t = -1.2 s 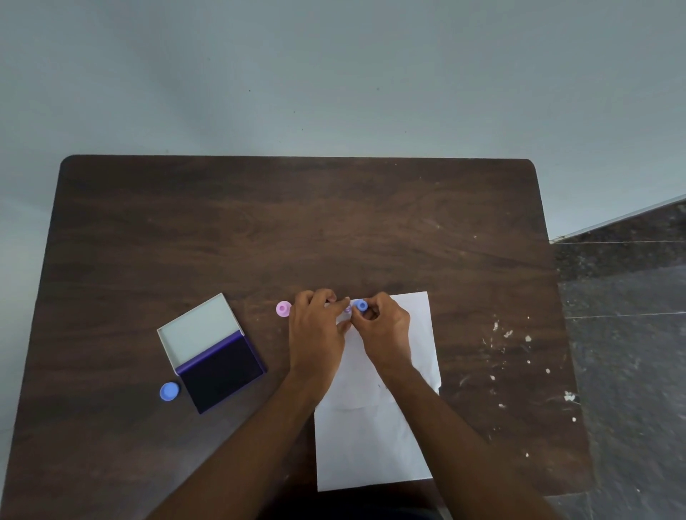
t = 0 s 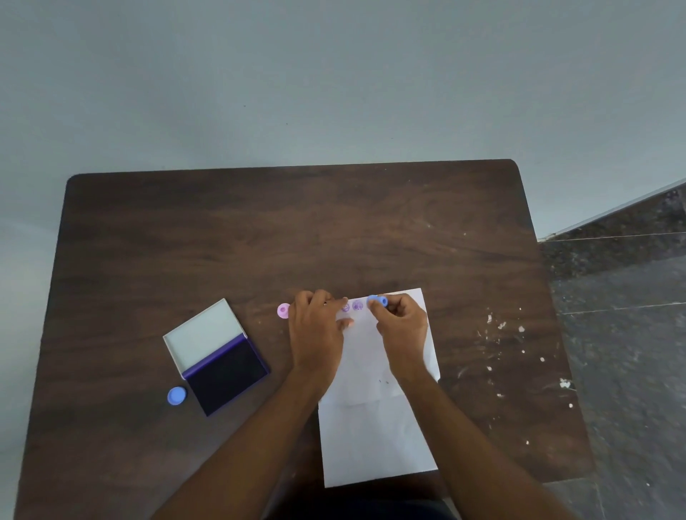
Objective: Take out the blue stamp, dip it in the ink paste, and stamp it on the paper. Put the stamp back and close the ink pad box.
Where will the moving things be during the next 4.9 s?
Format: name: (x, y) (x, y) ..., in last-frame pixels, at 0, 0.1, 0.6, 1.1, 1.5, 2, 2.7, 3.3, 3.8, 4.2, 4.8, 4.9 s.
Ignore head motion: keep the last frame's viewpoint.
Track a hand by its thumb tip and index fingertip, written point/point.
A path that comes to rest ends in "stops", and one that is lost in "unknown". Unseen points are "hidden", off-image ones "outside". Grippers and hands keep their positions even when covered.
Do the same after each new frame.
blue stamp: (378, 301) (378, 302) (362, 300) (294, 312) (231, 340) (201, 363) (185, 370) (180, 376) (182, 375) (194, 368) (218, 348) (237, 331)
blue stamp cap: (176, 396) (176, 396) (176, 396) (176, 396) (176, 396) (176, 396) (155, 398) (167, 382) (175, 378) (178, 374) (213, 348) (231, 333)
left hand: (350, 316)/(340, 300) (351, 316)/(341, 300) (330, 334)/(321, 320) (239, 353)/(238, 354) (172, 388)/(169, 396) (183, 408)/(156, 385) (164, 396)/(154, 384) (182, 392)/(161, 367) (191, 386)/(168, 363) (195, 383)/(174, 357) (212, 380)/(177, 337) (214, 375)/(184, 338)
right hand: (375, 299)/(378, 307) (373, 301)/(377, 306) (363, 300)/(364, 296) (303, 313)/(293, 311) (239, 338)/(232, 338) (211, 363)/(202, 363) (195, 367)/(186, 370) (185, 370)/(183, 371) (184, 370)/(183, 371) (194, 367)/(190, 368) (225, 344)/(219, 346) (239, 327)/(240, 326)

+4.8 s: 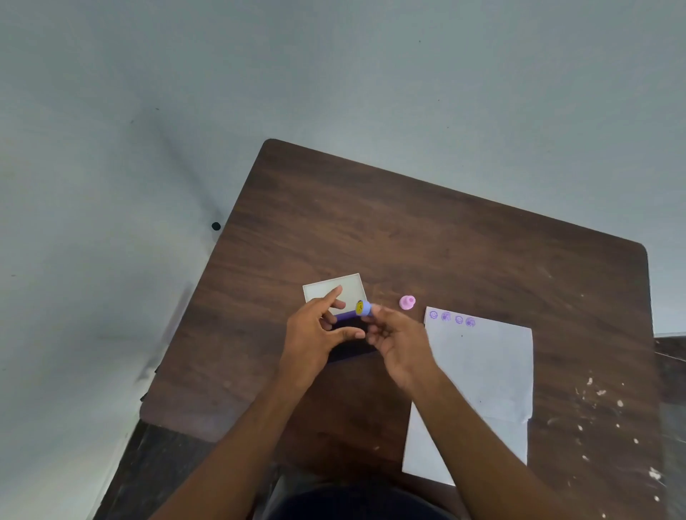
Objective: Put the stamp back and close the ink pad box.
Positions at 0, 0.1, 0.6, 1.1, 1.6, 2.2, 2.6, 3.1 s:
blue stamp: (367, 309) (384, 302) (394, 298) stops
blue stamp cap: (361, 308) (377, 302) hidden hidden hidden hidden hidden hidden
ink pad box: (339, 312) (339, 312) (339, 312) (339, 312) (341, 318) (347, 333) stops
left hand: (361, 332)/(338, 288) (363, 329)/(340, 291) (362, 313)/(347, 290) (319, 305)/(313, 296) (306, 314)/(298, 297) (308, 336)/(299, 319) (308, 340)/(302, 325) (301, 334)/(302, 319)
right hand: (375, 308)/(366, 308) (388, 299)/(386, 299) (391, 292)/(397, 296) (380, 295)/(392, 277) (366, 311)/(362, 294) (382, 312)/(388, 316) (377, 320)/(377, 328) (378, 317)/(376, 325)

